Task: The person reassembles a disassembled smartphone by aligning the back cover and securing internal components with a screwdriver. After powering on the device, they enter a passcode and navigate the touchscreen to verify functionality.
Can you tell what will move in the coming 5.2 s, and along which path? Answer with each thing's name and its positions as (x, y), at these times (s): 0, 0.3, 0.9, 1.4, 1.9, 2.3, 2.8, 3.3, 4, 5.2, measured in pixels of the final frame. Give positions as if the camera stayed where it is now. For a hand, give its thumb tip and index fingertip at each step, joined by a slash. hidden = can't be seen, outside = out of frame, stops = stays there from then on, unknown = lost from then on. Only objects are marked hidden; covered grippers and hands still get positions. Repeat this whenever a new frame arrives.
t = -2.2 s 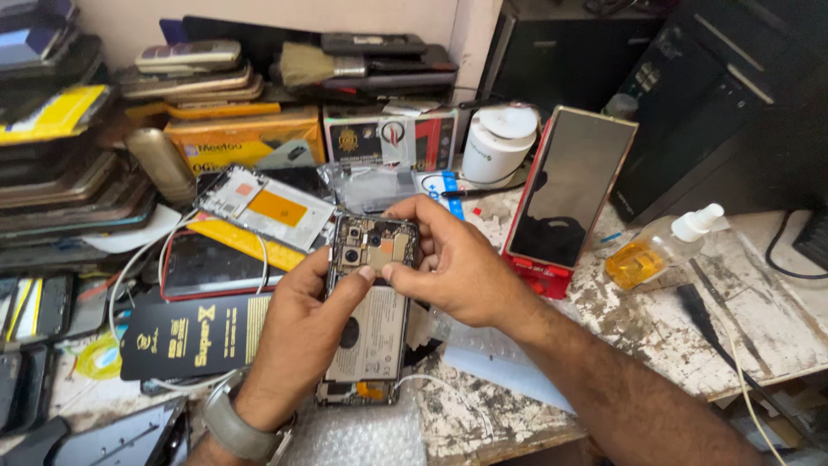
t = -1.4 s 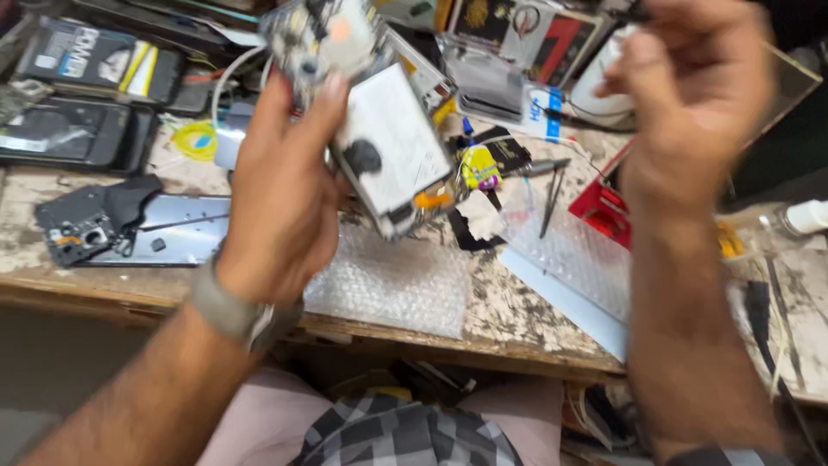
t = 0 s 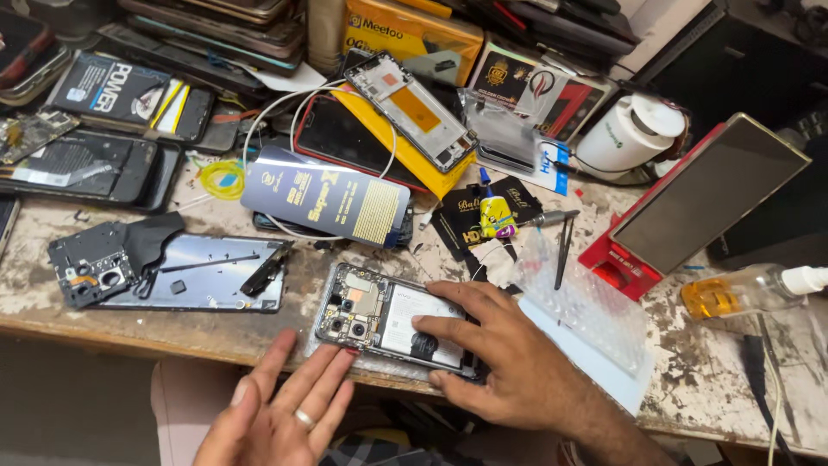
silver precision screwdriver: (551, 217) (551, 217) (551, 217) (551, 217) (533, 216) (581, 183) (580, 288) (583, 320) (632, 342) (516, 346)
left hand: (241, 378)/(297, 331) (238, 392)/(285, 330) (198, 402)/(231, 366) (251, 354)/(254, 344) (270, 343)/(281, 340) (337, 373)/(336, 353) (375, 383)/(358, 345) (364, 367)/(355, 340) (391, 374)/(381, 356) (460, 371)/(455, 324)
right hand: (445, 380)/(422, 322) (452, 371)/(424, 317) (516, 376)/(524, 363) (592, 276)/(586, 254) (552, 226)/(539, 206) (580, 197)/(580, 175) (580, 302)/(594, 272) (601, 318)/(591, 303) (647, 352)/(625, 335) (520, 354)/(497, 318)

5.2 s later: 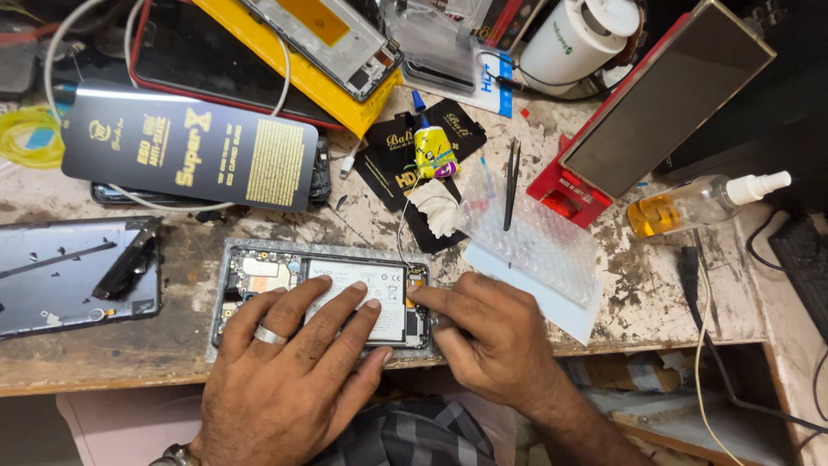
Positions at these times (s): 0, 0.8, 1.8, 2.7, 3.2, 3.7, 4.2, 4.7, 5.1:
silver precision screwdriver: (442, 320) (459, 313) (501, 309) (519, 297) (531, 298) (482, 348) (402, 410) (379, 396) (377, 403)
left hand: (381, 357)/(370, 306) (381, 358)/(371, 307) (315, 397)/(305, 371) (38, 271)/(11, 268) (34, 286)/(2, 269) (287, 363)/(259, 346) (281, 371)/(254, 361) (277, 366)/(255, 355) (269, 356)/(246, 349)
right hand: (448, 325)/(419, 290) (456, 318)/(432, 287) (515, 306)/(498, 285) (577, 272)/(523, 296) (585, 278)/(533, 292) (470, 355)/(569, 295) (397, 419)/(481, 372) (376, 407)/(436, 363) (377, 405)/(448, 370)

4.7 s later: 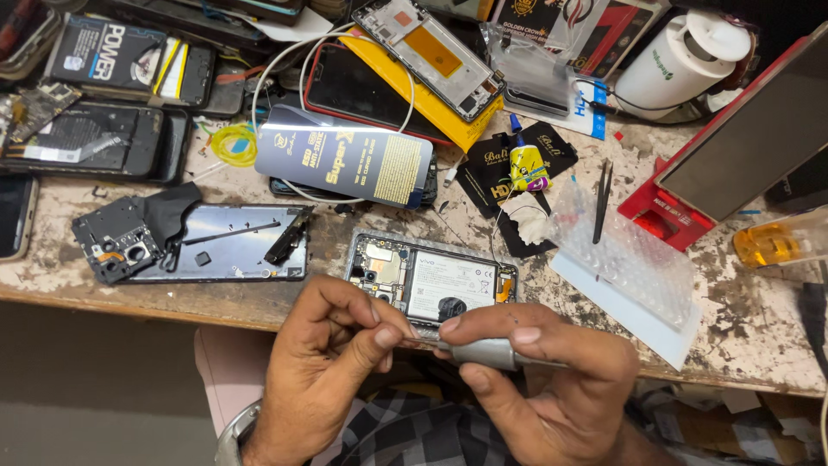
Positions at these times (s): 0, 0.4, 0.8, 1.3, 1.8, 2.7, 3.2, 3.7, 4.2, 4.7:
silver precision screwdriver: (485, 352) (489, 355) (481, 361) (473, 325) (476, 297) (412, 310) (400, 305) (372, 306) (392, 305) (381, 304)
left hand: (387, 331)/(369, 320) (381, 322)/(363, 314) (380, 319)/(362, 311) (369, 310)/(361, 300) (365, 349)/(348, 328) (369, 358)/(353, 321) (364, 362)/(345, 315) stops
right hand: (473, 373)/(533, 335) (474, 370)/(545, 343) (463, 371)/(524, 352) (458, 344)/(513, 302) (463, 318)/(502, 265) (406, 334)/(403, 289) (409, 322)/(421, 289) (387, 334)/(344, 290) (396, 318)/(372, 280) (392, 335)/(369, 298)

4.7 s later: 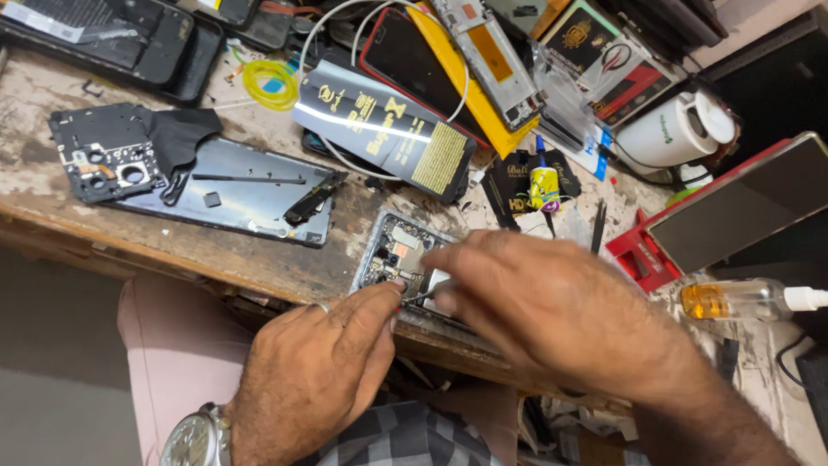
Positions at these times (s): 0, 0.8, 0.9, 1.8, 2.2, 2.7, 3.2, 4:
opened Vivo smartphone: (424, 268) (424, 268) (424, 268) (424, 268) (424, 268) (424, 268) (446, 278) (440, 285)
silver precision screwdriver: (440, 290) (431, 293) (433, 301) (427, 297) (426, 294) (339, 249) stops
left hand: (388, 340)/(390, 286) (387, 337)/(389, 284) (387, 337)/(389, 283) (384, 337)/(385, 282) (383, 336)/(382, 282) (375, 358)/(367, 337) (347, 333)/(338, 299) (367, 315)/(372, 273)
right hand: (455, 325)/(442, 281) (450, 314)/(439, 268) (448, 315)/(433, 270) (444, 322)/(434, 284) (444, 318)/(436, 282) (367, 267)/(371, 249) (451, 345)/(457, 257) (466, 354)/(480, 262)

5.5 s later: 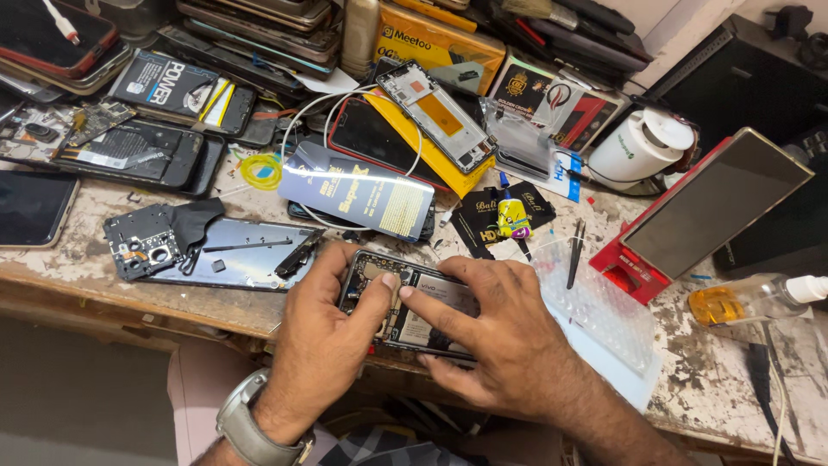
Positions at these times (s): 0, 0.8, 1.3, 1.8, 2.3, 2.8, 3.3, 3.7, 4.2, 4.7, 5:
opened Vivo smartphone: (417, 308) (419, 292) (437, 294) (451, 305) (449, 303) (441, 288) (432, 283) stops
left hand: (390, 276)/(385, 263) (391, 264)/(386, 249) (384, 277)/(389, 222) (383, 315)/(399, 275) (410, 291)/(411, 279) (394, 272)/(397, 266) (388, 270)/(390, 264) (389, 269)/(390, 261) (390, 265)/(391, 256) stops
right hand: (432, 364)/(409, 294) (431, 356)/(402, 308) (453, 351)/(427, 300) (481, 346)/(454, 301) (489, 306)/(459, 292) (475, 291)/(472, 269) (471, 288)/(464, 263) (467, 282)/(462, 257) stops

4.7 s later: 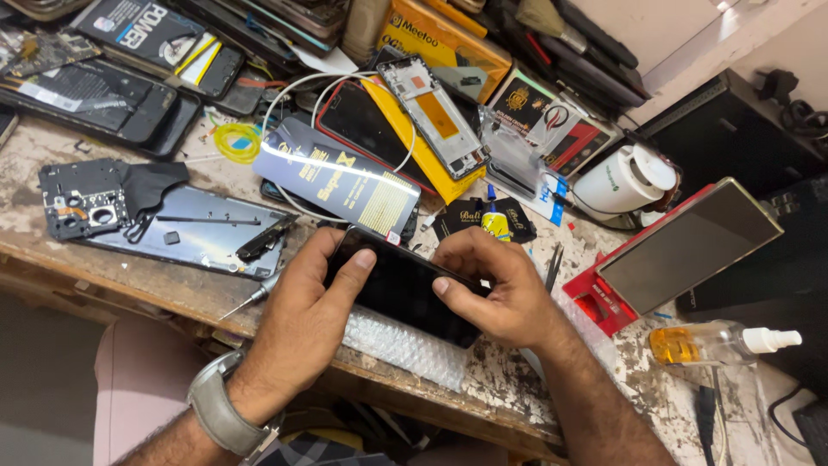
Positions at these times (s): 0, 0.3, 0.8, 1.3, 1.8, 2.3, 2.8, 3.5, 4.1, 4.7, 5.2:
opened Vivo smartphone: (404, 287) (403, 286) (404, 288) (403, 287) (405, 288) (405, 288) (406, 288) (405, 289) (408, 290) (505, 199) (567, 158)
left hand: (366, 257)/(371, 252) (366, 256)/(371, 252) (366, 257)/(370, 254) (365, 257)/(370, 253) (365, 258)/(371, 252) (366, 259)/(371, 250) (366, 259)/(371, 250) (366, 259)/(372, 251) (372, 258)/(382, 246) (462, 199)/(499, 201) (546, 132)/(570, 146)
right hand: (442, 286)/(442, 268) (442, 287)/(441, 268) (441, 287)/(440, 269) (442, 286)/(442, 270) (442, 287)/(443, 269) (442, 287)/(441, 270) (442, 288)/(441, 271) (442, 289)/(440, 272) (447, 289)/(449, 256) (540, 222)/(575, 194) (597, 197)/(585, 172)

